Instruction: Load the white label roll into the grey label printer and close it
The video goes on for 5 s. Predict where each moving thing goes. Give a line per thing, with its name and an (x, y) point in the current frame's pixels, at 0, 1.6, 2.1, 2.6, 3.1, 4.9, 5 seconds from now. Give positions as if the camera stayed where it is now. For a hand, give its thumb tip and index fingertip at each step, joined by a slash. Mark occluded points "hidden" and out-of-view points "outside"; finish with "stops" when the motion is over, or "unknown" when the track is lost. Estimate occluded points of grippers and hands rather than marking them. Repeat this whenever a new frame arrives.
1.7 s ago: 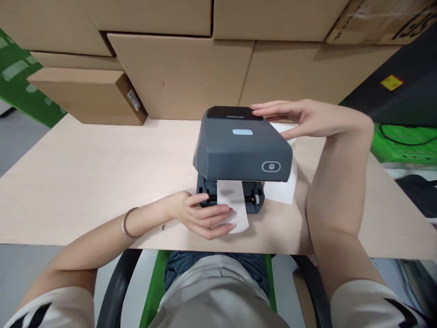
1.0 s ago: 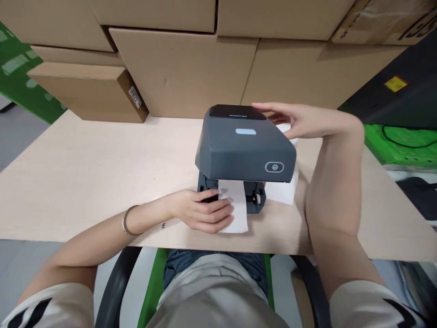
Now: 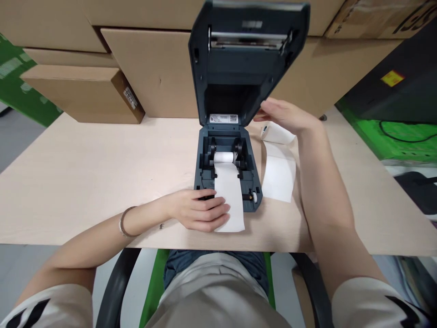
grey label printer's hinged lid: (242, 62) (238, 53) stops
small white paper roll: (224, 159) (225, 140) (257, 133) stops
large white label roll: (278, 134) (278, 134) (278, 134) (280, 132) (320, 123) (230, 227) (230, 227)
left hand: (217, 220)/(222, 221) (205, 184)/(208, 167) (204, 184)/(208, 168) (204, 185)/(208, 168) (204, 185)/(208, 168) (221, 217)/(224, 213) (220, 220)/(221, 215)
right hand: (254, 103)/(242, 105) (243, 139)/(234, 135) (257, 128)/(252, 126) (275, 137)/(269, 123) (314, 143)/(309, 126) (244, 100)/(247, 63) (243, 101)/(238, 79)

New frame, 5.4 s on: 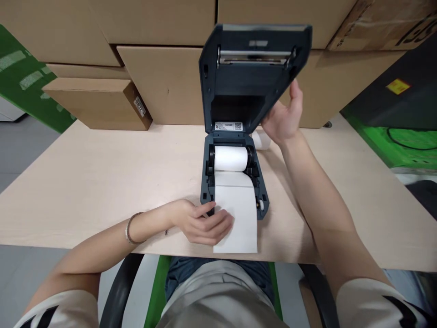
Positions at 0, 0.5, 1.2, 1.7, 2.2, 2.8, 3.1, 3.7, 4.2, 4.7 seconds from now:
grey label printer's hinged lid: (249, 73) (241, 164) (238, 171) (237, 172) (237, 173) (234, 172) (246, 145) (247, 79) (244, 68) (244, 68)
left hand: (223, 227)/(221, 230) (216, 224)/(219, 211) unknown
right hand: (292, 79)/(245, 87) (245, 161)/(222, 128) (244, 172)/(219, 133) (244, 173)/(218, 134) (270, 175)/(238, 136) (239, 212)/(216, 168) (256, 186)/(236, 139) (238, 109)/(234, 63) (233, 139)/(236, 82) (227, 170)/(224, 151)

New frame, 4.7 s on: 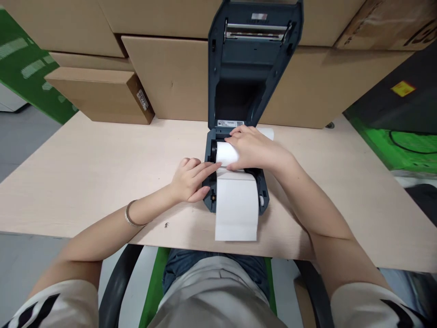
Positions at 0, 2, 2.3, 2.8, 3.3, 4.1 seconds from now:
small white paper roll: (267, 134) (261, 139) (262, 140) (241, 151) (230, 160) (231, 162)
large white label roll: (231, 155) (289, 132) stops
left hand: (209, 189)/(222, 164) (211, 188)/(212, 173) stops
right hand: (228, 167)/(226, 148) (260, 140)/(256, 137) (263, 137)/(258, 137) (245, 151)/(234, 151) (237, 157)/(227, 156) (257, 191)/(252, 195)

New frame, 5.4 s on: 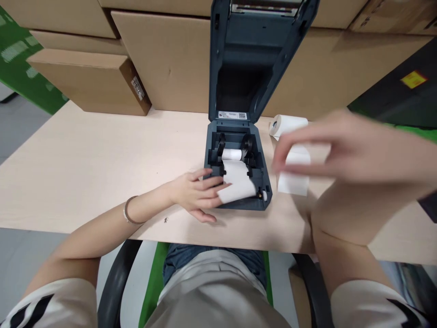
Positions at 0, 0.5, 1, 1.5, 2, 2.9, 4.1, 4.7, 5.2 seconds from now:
grey label printer's hinged lid: (255, 47) (257, 45) (244, 158) (241, 163) (241, 163) (242, 163) (259, 58) (256, 46) (256, 46)
small white paper roll: (232, 155) (232, 155) (232, 155) (232, 155) (232, 155) (232, 155) (232, 155) (232, 155) (253, 135)
left hand: (218, 220)/(224, 198) (225, 214)/(224, 215) unknown

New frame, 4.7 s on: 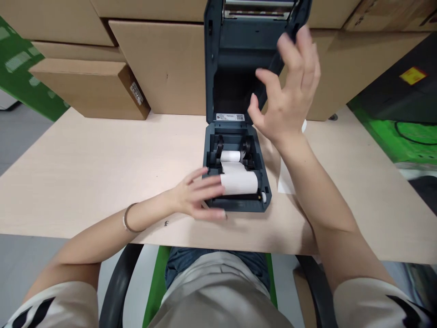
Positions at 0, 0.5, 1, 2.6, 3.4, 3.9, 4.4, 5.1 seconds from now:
small white paper roll: (231, 157) (252, 136) (283, 105) (265, 138) stops
large white label roll: (300, 128) (300, 128) (300, 128) (324, 141) (233, 147) stops
left hand: (222, 218)/(232, 190) (212, 209)/(225, 160) (210, 209)/(222, 164) (212, 208)/(224, 162) (211, 207)/(216, 171) (211, 209)/(217, 169) (211, 208)/(218, 167) (225, 223)/(233, 219)

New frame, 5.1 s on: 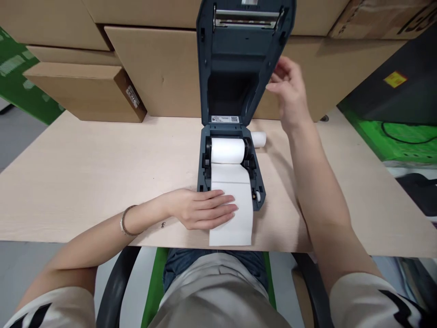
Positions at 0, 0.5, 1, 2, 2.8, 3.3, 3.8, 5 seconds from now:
grey label printer's hinged lid: (242, 55) (251, 93) (238, 159) (232, 163) (241, 105) (248, 63) (243, 54) (243, 54)
large white label roll: (227, 150) (227, 150) (227, 150) (227, 150) (227, 150) (227, 150) (227, 150) (287, 96)
left hand: (221, 222)/(228, 219) (215, 230)/(228, 221) (213, 212)/(218, 200) (217, 209)/(221, 210) unknown
right hand: (266, 84)/(272, 54) (252, 88)/(231, 85) (247, 173)/(219, 121) (244, 209)/(220, 159) unknown

